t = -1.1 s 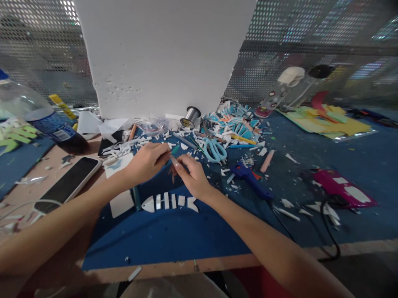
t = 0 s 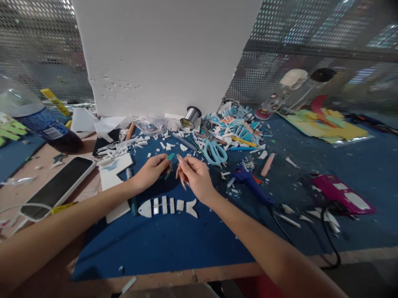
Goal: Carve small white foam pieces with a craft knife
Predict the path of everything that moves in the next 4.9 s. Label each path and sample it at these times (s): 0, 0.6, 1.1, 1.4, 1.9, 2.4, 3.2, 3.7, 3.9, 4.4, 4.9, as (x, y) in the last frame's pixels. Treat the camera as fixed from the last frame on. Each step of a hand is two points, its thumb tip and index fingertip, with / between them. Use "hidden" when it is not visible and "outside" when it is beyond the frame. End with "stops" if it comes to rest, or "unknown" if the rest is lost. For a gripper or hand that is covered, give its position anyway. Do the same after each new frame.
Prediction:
thin clear fishing line: (175, 161) (171, 161) (171, 161) (171, 161) (171, 160) (171, 160) (172, 162) (163, 153) (164, 155) stops
left hand: (173, 157)/(167, 168) (173, 157)/(166, 167) (173, 157)/(166, 167) (173, 156)/(166, 167) (174, 157)/(167, 167) (173, 156)/(166, 167) (175, 160)/(170, 169) (160, 150)/(156, 158) (162, 153)/(158, 160) (167, 156)/(164, 160) (165, 157)/(161, 164)
right hand: (179, 157)/(181, 174) (173, 162)/(177, 177) (173, 163)/(177, 177) (173, 163)/(177, 177) (172, 162)/(177, 177) (172, 163)/(177, 177) (173, 163)/(180, 178) (167, 172)/(168, 150) (168, 173)/(167, 149) (167, 176)/(165, 153) (170, 175)/(167, 151)

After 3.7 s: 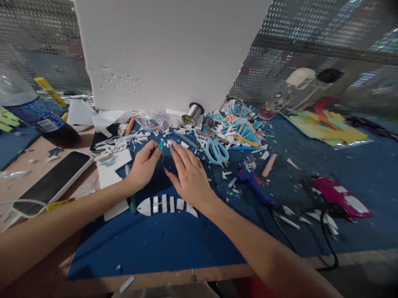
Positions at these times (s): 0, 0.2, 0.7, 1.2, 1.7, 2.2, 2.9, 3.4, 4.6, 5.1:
thin clear fishing line: (164, 151) (166, 152) (165, 155) (167, 154) (167, 154) (168, 154) (167, 156) (168, 153) (174, 149) (176, 152)
left hand: (161, 147)/(157, 155) (163, 150)/(159, 157) (168, 154)/(164, 158) (166, 154)/(162, 161) (165, 158)/(162, 162) (164, 155)/(162, 159) (163, 154)/(160, 160) (163, 153)/(160, 159) (161, 145)/(158, 152) (167, 151)/(165, 155)
right hand: (168, 170)/(170, 147) (168, 171)/(168, 147) (168, 175)/(166, 150) (171, 174)/(169, 148) (173, 170)/(169, 145) (170, 172)/(170, 144) (167, 176)/(182, 140) (165, 175)/(172, 147) (182, 155)/(185, 170) (181, 153)/(182, 168)

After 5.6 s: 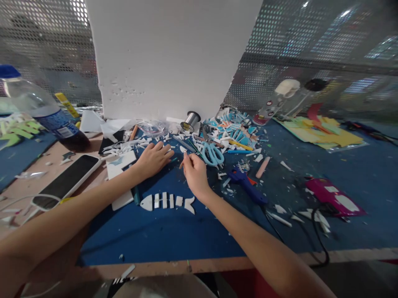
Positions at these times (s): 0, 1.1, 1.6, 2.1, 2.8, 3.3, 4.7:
left hand: (169, 158)/(170, 156) (168, 154)/(166, 164) (170, 154)/(165, 166) (171, 153)/(165, 166) (171, 154)/(165, 167) (171, 157)/(167, 168) (164, 154)/(161, 159)
right hand: (184, 151)/(184, 168) (181, 152)/(187, 172) (176, 156)/(182, 175) (175, 157)/(181, 175) (175, 157)/(182, 175) (175, 157)/(181, 174) (180, 154)/(179, 168)

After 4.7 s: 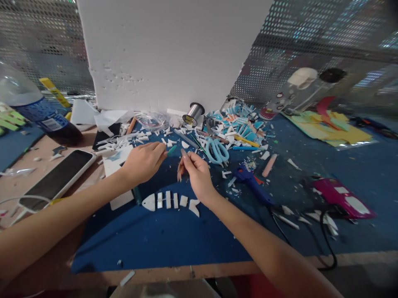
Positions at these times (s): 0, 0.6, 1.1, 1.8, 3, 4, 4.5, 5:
left hand: (165, 151)/(162, 156) (157, 160)/(159, 160) (174, 157)/(170, 166) (172, 158)/(168, 165) (172, 154)/(165, 162) (164, 149)/(163, 152) (162, 156)/(160, 156) (162, 149)/(159, 156)
right hand: (183, 153)/(182, 167) (190, 147)/(189, 163) (183, 161)/(182, 174) (183, 163)/(181, 176) (180, 164)/(180, 176) (184, 152)/(185, 169) (185, 150)/(187, 169) (188, 147)/(190, 165)

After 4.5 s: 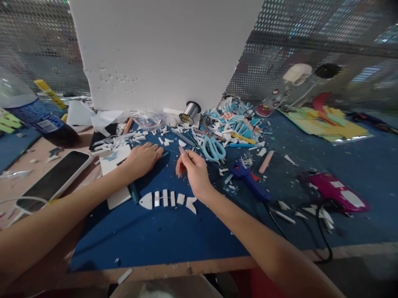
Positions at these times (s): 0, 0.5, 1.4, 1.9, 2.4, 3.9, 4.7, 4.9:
left hand: (159, 155)/(157, 156) (159, 148)/(156, 155) (167, 153)/(158, 165) stops
right hand: (181, 148)/(183, 167) (184, 145)/(186, 163) (179, 154)/(179, 172) (179, 154)/(178, 173) (176, 154)/(177, 173) (178, 154)/(181, 173) (177, 154)/(179, 173) (175, 154)/(178, 173)

